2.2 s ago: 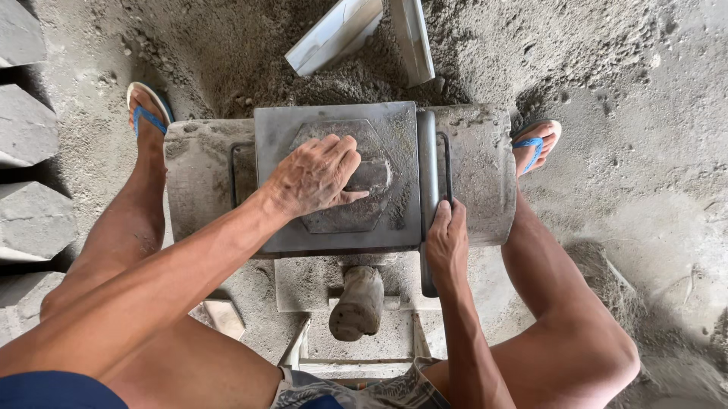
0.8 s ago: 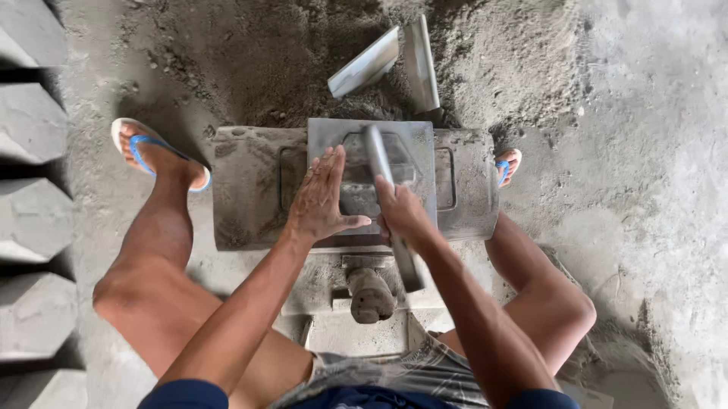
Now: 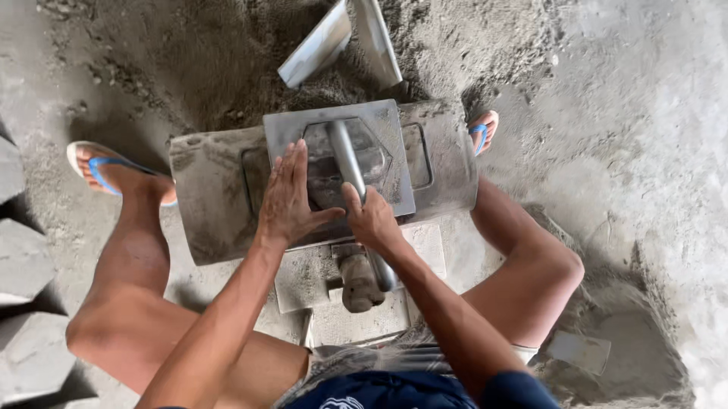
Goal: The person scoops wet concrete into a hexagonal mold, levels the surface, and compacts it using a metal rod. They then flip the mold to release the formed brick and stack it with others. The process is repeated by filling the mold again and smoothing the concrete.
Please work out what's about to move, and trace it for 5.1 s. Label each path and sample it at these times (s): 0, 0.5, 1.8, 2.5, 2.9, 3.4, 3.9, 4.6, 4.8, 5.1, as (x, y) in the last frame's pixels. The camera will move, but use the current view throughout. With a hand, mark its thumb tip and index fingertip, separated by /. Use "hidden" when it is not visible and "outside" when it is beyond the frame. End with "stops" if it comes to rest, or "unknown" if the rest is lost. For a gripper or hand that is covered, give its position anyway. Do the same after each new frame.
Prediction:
metal rod: (361, 204) (368, 145) (364, 180) (367, 191) (361, 203) (373, 196) (477, 161) (470, 159) stops
square steel mold with hexagonal cavity: (339, 170) (339, 170) (339, 170) (339, 170) (339, 170) (339, 170) (339, 170) (341, 171) (346, 204) (336, 147)
hexagonal metal press lid with handle: (341, 168) (341, 168) (341, 168) (341, 168) (341, 168) (341, 168) (341, 168) (342, 172) (348, 205) (339, 149)
left hand: (351, 218)/(307, 151) (349, 213)/(306, 151) (348, 209)/(308, 150) (348, 209)/(309, 150) (351, 210)/(309, 150) (353, 205)/(312, 146) (466, 148)/(459, 127) (251, 158)/(255, 171) (253, 180)/(258, 195) (244, 125)/(248, 142)
right hand: (346, 190)/(357, 213) (351, 160)/(364, 182) (355, 180)/(357, 197) (359, 169)/(354, 195) (344, 197)/(350, 218) (365, 196)/(377, 217) (465, 158)/(480, 169) (410, 130)/(413, 128) (413, 150)/(413, 148) (409, 104)/(408, 105)

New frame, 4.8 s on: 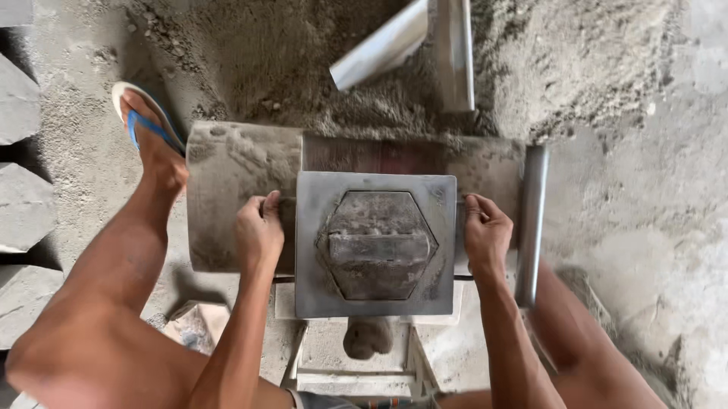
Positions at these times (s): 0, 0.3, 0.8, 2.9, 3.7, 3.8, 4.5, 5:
square steel mold with hexagonal cavity: (375, 244) (381, 175) (383, 356) (354, 302) stops
hexagonal metal press lid with handle: (377, 244) (383, 177) (383, 351) hidden (360, 391) (360, 391) (353, 350) (210, 219)
left hand: (275, 195)/(277, 210) (280, 128)/(280, 146) (289, 328)/(290, 340) (64, 165)/(95, 154) (360, 398)/(354, 353) outside/(366, 370) (369, 394)/(353, 345) (234, 217)/(197, 221)
right hand: (471, 200)/(470, 196) (481, 144)/(479, 143) (480, 334)/(476, 332) (183, 256)/(156, 233) (389, 346)/(368, 315) (393, 406)/(379, 372) (378, 397)/(372, 364) (216, 201)/(201, 199)

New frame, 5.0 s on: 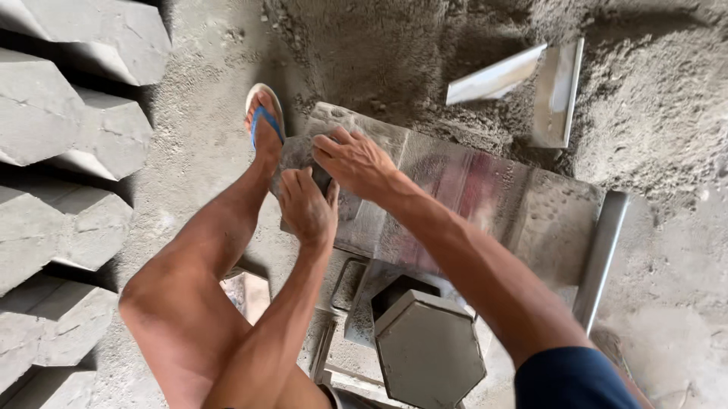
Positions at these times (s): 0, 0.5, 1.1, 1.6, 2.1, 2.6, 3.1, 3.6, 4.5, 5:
hexagonal metal press lid with handle: (318, 182) (327, 170) (327, 170) hidden hidden hidden hidden hidden hidden hidden
hexagonal concrete brick: (430, 350) (430, 350) (443, 325) hidden hidden hidden hidden hidden hidden outside
left hand: (342, 185)/(311, 179) (348, 273)/(382, 274) (372, 265)/(413, 259) unknown
right hand: (335, 165)/(324, 160) (537, 313)/(525, 293) (528, 313)/(488, 288) unknown

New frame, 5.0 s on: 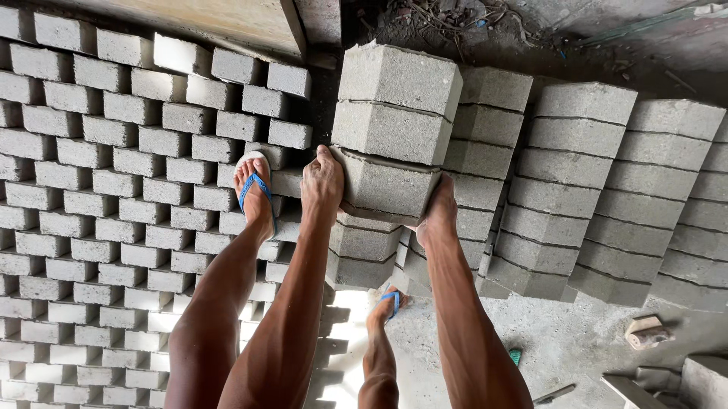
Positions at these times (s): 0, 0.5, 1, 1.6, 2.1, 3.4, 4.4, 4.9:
black hexagonal base plate: (381, 216) (384, 215) (377, 215) (375, 270) outside outside outside outside
left hand: (320, 155)/(340, 180) (324, 154)/(348, 177) (311, 175)/(325, 170) (312, 268)/(324, 250) outside outside outside outside
right hand: (440, 180)/(431, 186) (437, 172)/(428, 180) (439, 200)/(430, 193) (436, 287)/(428, 273) outside outside outside outside

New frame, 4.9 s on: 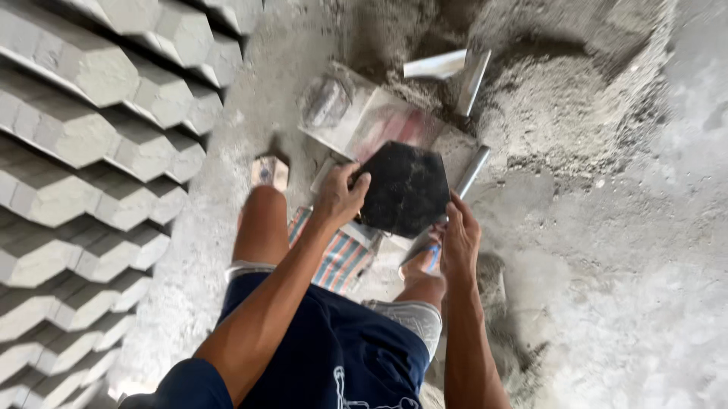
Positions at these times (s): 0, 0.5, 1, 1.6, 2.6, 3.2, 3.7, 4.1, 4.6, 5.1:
square steel mold with hexagonal cavity: (364, 222) (364, 222) (364, 222) (364, 222) (366, 207) (364, 210) (401, 143) (398, 133) stops
black hexagonal base plate: (402, 189) (400, 146) stops
flat metal scraper: (435, 65) (435, 65) (435, 65) (435, 65) (435, 65) (435, 65) (435, 65) (435, 65) (452, 58) (419, 44)
left hand: (368, 183)/(360, 174) (388, 143)/(378, 132) (390, 147)/(383, 129) (336, 137)/(336, 141) (340, 169)/(342, 177) (326, 171)/(324, 176) (362, 111)/(361, 106) (376, 112)/(371, 93) (448, 58)/(443, 57) (413, 41)/(409, 41)
right hand: (451, 215)/(450, 202) (428, 157)/(430, 155) (416, 163)/(422, 157) (345, 145)/(348, 138) (411, 224)/(412, 223) (415, 215)/(410, 215) (450, 152)/(449, 155) (448, 138)/(451, 140) (483, 78)/(485, 81) (479, 76)/(478, 84)

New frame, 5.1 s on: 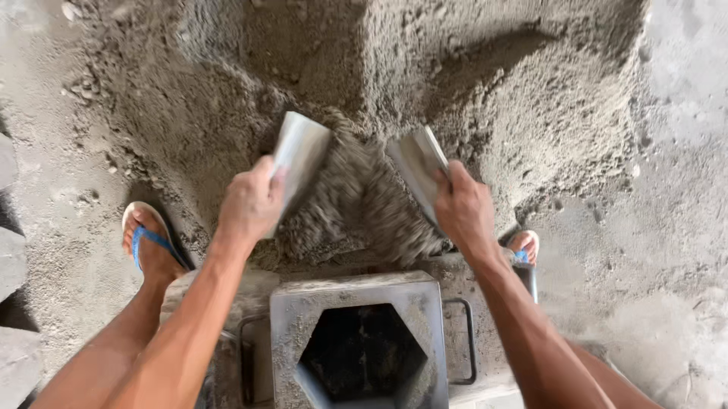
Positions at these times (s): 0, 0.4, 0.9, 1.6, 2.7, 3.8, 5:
flat metal scraper: (291, 168) (292, 177) (298, 165) (301, 252) (356, 354) (302, 334) (263, 212)
flat metal scraper: (423, 176) (411, 168) (417, 170) (436, 309) outside (391, 366) (460, 225)
left hand: (278, 173)/(269, 175) (292, 191)/(292, 197) (294, 201)/(292, 191) (272, 334)/(276, 322) outside/(344, 377) outside/(288, 384) (259, 251)/(252, 234)
right hand: (441, 172)/(447, 185) (412, 178)/(408, 203) (421, 190)/(407, 194) (459, 336)/(439, 328) outside outside/(398, 380) (458, 245)/(467, 244)

